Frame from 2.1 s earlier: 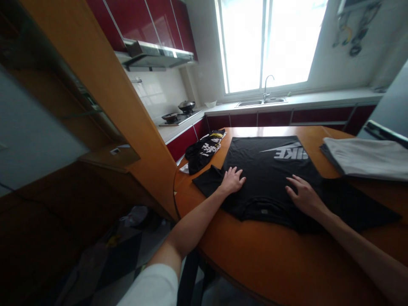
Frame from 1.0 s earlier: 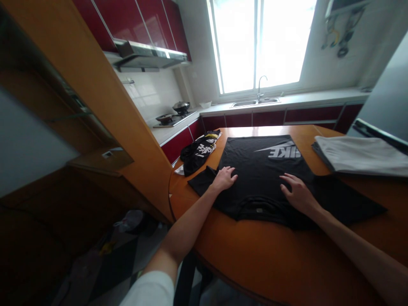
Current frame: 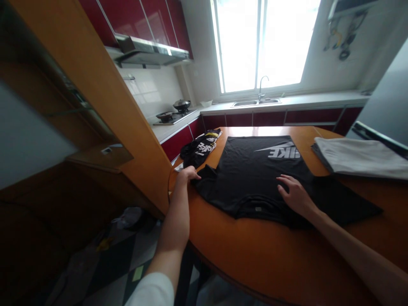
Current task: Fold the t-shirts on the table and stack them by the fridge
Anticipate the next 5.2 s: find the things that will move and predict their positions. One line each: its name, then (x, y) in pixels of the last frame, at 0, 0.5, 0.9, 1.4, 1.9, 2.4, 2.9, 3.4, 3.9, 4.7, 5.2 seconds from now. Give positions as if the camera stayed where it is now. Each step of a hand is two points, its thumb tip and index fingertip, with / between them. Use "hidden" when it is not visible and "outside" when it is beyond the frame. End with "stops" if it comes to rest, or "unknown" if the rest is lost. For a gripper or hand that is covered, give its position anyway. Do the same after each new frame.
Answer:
left hand: (203, 178)/(199, 176) (224, 175)/(225, 173) (217, 165)/(220, 164) (218, 167)/(220, 165) (225, 166)/(229, 165) (231, 166)/(232, 161) (220, 160)/(222, 159) (216, 162)/(223, 160) (230, 183)/(234, 175) (233, 172)/(237, 173) (233, 173)/(236, 169)
right hand: (279, 185)/(276, 179) (277, 185)/(274, 180) (278, 185)/(275, 180) (278, 186)/(275, 181) (279, 185)/(275, 181) (261, 192)/(255, 189) (239, 188)/(239, 190) (241, 186)/(239, 186) stops

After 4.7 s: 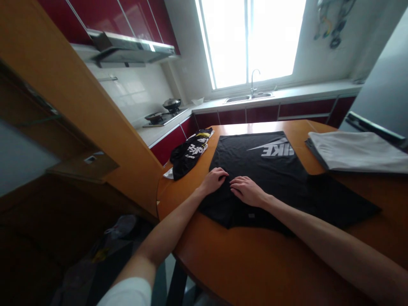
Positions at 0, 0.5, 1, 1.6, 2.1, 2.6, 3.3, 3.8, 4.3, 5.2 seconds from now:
left hand: (225, 176)/(229, 176) (224, 177)/(228, 172) (227, 179)/(229, 172) (223, 177)/(221, 168) (223, 176)/(221, 168) (209, 171)/(210, 168) (225, 178)/(228, 171) (227, 181)/(229, 173) (220, 190)/(224, 180) (225, 171)/(228, 169)

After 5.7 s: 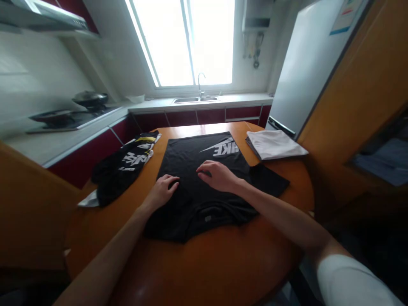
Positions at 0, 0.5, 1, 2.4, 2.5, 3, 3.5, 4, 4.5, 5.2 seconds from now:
left hand: (179, 182)/(180, 179) (180, 180)/(182, 177) (181, 181)/(183, 177) (233, 194)/(236, 196) (231, 193)/(233, 195) (249, 182)/(250, 177) (250, 181)/(246, 169) (178, 169)/(179, 165) (180, 180)/(182, 177) (178, 178)/(179, 175)
right hand: (201, 175)/(197, 174) (280, 175)/(282, 176) (273, 175)/(274, 175) (240, 166)/(241, 167) (240, 165)/(241, 167) (240, 165)/(241, 166) (248, 156)/(243, 156) (229, 176)/(230, 166) (228, 176)/(233, 165) (228, 174)/(230, 164)

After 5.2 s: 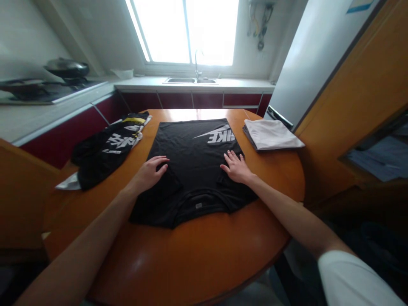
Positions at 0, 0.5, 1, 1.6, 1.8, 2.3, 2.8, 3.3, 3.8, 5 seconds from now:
black Nike t-shirt: (196, 163) (196, 163) (196, 163) (196, 163) (196, 163) (196, 163) (196, 163) (196, 163) (196, 163) (196, 180)
left hand: (169, 164)/(170, 161) (162, 162)/(162, 159) (161, 163)/(163, 159) (160, 162)/(162, 159) (159, 162)/(161, 158) (138, 156)/(142, 152) (153, 158)/(155, 154) (157, 213)/(164, 207) (128, 223)/(158, 208) (119, 248)/(128, 250)
right hand: (222, 162)/(224, 153) (222, 165)/(225, 154) (238, 151)/(235, 143) (248, 153)/(242, 152) (248, 157)/(241, 158) (248, 153)/(241, 153) (247, 147)/(241, 146) (248, 189)/(243, 189) (254, 200)/(243, 197) (269, 214)/(268, 220)

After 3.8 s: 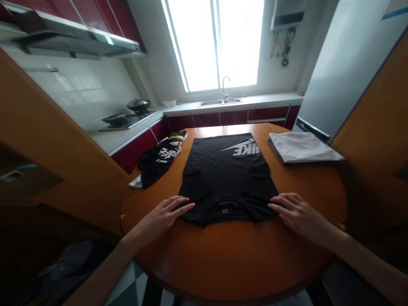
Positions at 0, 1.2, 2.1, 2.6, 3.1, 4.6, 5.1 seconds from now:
black Nike t-shirt: (224, 173) (223, 185) (223, 178) (224, 174) stops
left hand: (172, 214)/(194, 206) (168, 230)/(173, 234) (186, 180)/(186, 179) (188, 175)/(188, 175) (197, 180)/(198, 173) (214, 183)/(211, 173) (212, 183)/(206, 174)
right hand: (281, 211)/(268, 206) (296, 224)/(295, 231) (257, 167)/(258, 167) (255, 162)/(254, 162) (251, 163)/(249, 160) (244, 173)/(247, 164) (246, 175)/(250, 166)

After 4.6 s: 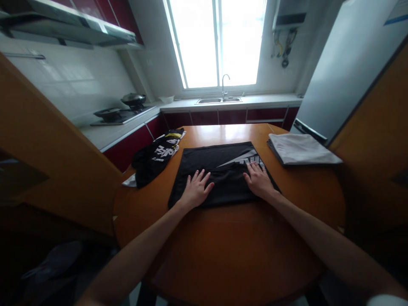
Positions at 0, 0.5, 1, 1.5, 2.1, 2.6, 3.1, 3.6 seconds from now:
left hand: (213, 184)/(211, 174) (211, 183)/(205, 174) (211, 183)/(205, 174) (210, 183)/(205, 173) (220, 190)/(220, 177) (223, 195)/(224, 182) (211, 185)/(209, 174) (206, 182)/(203, 172)
right hand: (245, 174)/(247, 165) (246, 176)/(250, 167) (246, 175)/(249, 166) (245, 176)/(246, 167) (239, 180)/(236, 170) (233, 188)/(230, 177) (247, 175)/(247, 166) (248, 173)/(247, 164)

